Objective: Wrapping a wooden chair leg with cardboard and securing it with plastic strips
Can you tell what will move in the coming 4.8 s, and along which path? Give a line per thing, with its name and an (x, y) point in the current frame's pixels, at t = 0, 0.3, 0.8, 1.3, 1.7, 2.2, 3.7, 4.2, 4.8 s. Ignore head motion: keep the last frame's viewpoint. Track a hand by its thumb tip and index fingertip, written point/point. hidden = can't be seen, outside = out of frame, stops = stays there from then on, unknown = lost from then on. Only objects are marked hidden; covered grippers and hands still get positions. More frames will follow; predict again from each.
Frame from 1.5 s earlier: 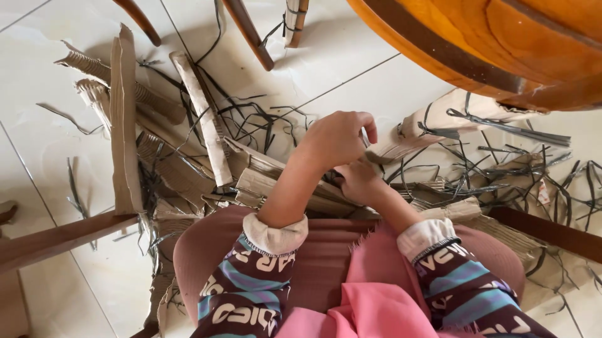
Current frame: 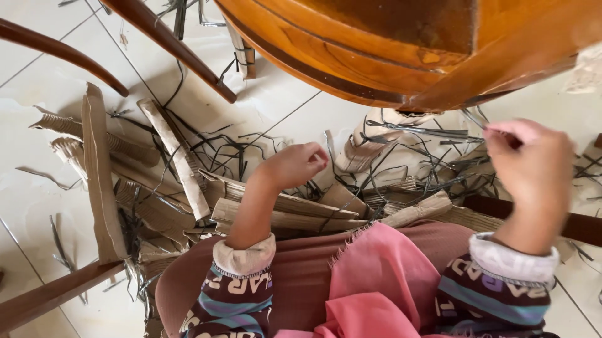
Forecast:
thin black plastic strip: (476, 119) (391, 140) (373, 146) (365, 164) (371, 172) (377, 187) (358, 175) (358, 178) (348, 167)
left hand: (326, 162)/(327, 165) (355, 132)/(342, 99) (350, 140)/(356, 130) (347, 164)/(352, 159) (365, 178)/(369, 176) (367, 170)/(372, 170) (363, 174)/(368, 173) (361, 178)/(364, 180) (323, 143)/(332, 153)
right hand: (491, 135)/(488, 125) (400, 137)/(403, 141) (405, 143)/(401, 147) (381, 176)/(376, 179) (372, 184)/(374, 185) (407, 221)/(400, 226) (366, 166)/(367, 166) (371, 169)/(367, 173) (365, 179)/(362, 182)

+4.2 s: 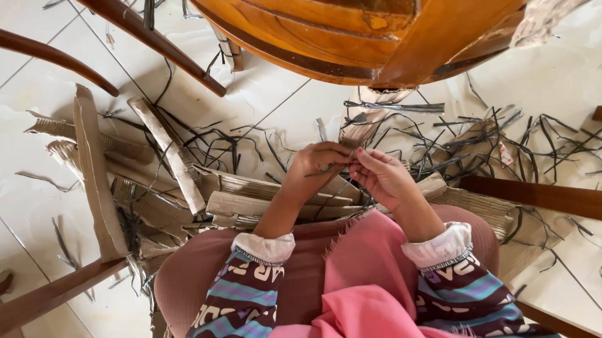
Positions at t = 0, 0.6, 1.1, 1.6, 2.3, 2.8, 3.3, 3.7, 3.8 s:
thin black plastic strip: (348, 162) (338, 152) (339, 143) (344, 139) (348, 144) (347, 148) (348, 145) stops
left hand: (349, 162)/(352, 163) (312, 129)/(321, 139) (305, 108)/(312, 117) (332, 127)/(329, 136) (342, 143)/(341, 134) (347, 146)/(344, 139) stops
right hand: (362, 152)/(357, 157) (355, 163)/(352, 166) (355, 164)/(351, 162) (359, 149)/(361, 152) (352, 155)/(356, 162) (344, 160)/(346, 167) (350, 165)/(347, 166) (349, 153)/(352, 145) (352, 150)/(352, 145)

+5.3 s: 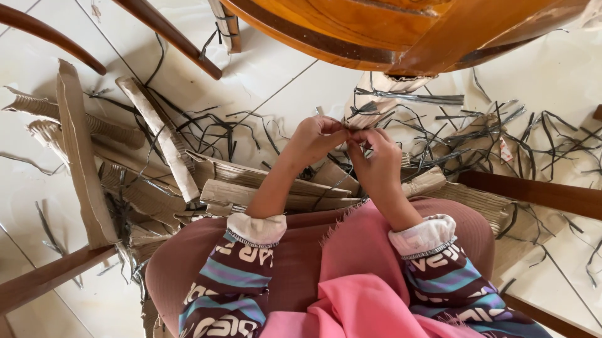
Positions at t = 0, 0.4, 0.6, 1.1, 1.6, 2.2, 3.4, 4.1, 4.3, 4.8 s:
thin black plastic strip: hidden hidden hidden hidden hidden hidden (280, 146) (332, 166) (336, 176) (350, 167)
left hand: (351, 133)/(349, 138) (348, 135)/(346, 138) (347, 135)/(345, 133) (343, 136)/(345, 130) (346, 134)/(345, 129) (333, 131)/(329, 120) (318, 211)/(315, 209) (312, 183)/(310, 185) (332, 185)/(334, 185) (337, 164)/(339, 160)
right hand: (349, 141)/(352, 138) (348, 139)/(346, 134) (346, 137)/(346, 132) (352, 135)/(367, 135) (352, 139)/(367, 137) (380, 158)/(382, 150) (276, 141)/(278, 139) (342, 164)/(345, 152) (332, 187)/(329, 176) (370, 174)/(359, 173)

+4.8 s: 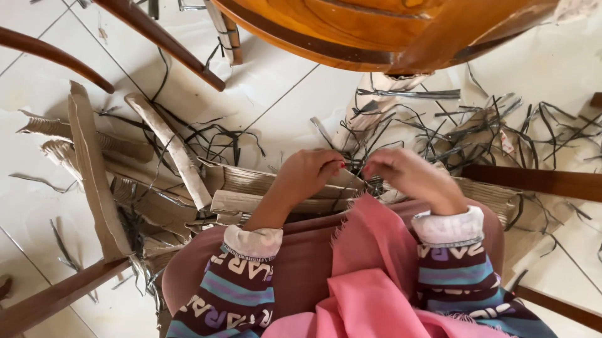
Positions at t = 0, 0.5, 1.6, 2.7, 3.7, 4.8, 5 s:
thin black plastic strip: (354, 167) (390, 144) (354, 146) (361, 147) (361, 148) (348, 148) (347, 148)
left hand: (341, 165)/(342, 161) (322, 156)/(323, 159) (339, 155)/(338, 148) (355, 146)/(349, 144) (359, 148)/(349, 145) (350, 157)/(348, 161) (351, 156)/(349, 161)
right hand: (373, 173)/(363, 173) (457, 128)/(451, 126) (375, 136)/(372, 139) (361, 159)/(359, 160) (367, 155)/(369, 148) (351, 146)/(351, 144) (352, 148)/(348, 143)

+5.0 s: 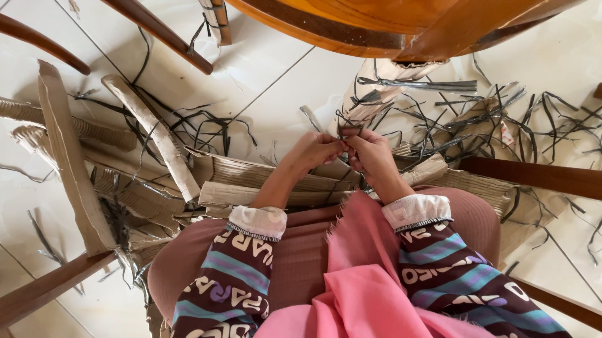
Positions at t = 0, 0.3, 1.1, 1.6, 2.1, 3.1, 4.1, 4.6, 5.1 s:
left hand: (346, 146)/(344, 152) (334, 132)/(329, 149) (320, 102)/(329, 118) (345, 132)/(340, 132) (340, 136)/(337, 130) (343, 125)/(338, 125) (337, 132)/(334, 128) (337, 134)/(336, 129) (341, 136)/(335, 133)
right hand: (347, 138)/(343, 134) (337, 137)/(336, 158) (352, 140)/(355, 157) (343, 149)/(349, 155) (337, 153)/(338, 162) (343, 134)/(342, 132) (346, 132)/(360, 131) stops

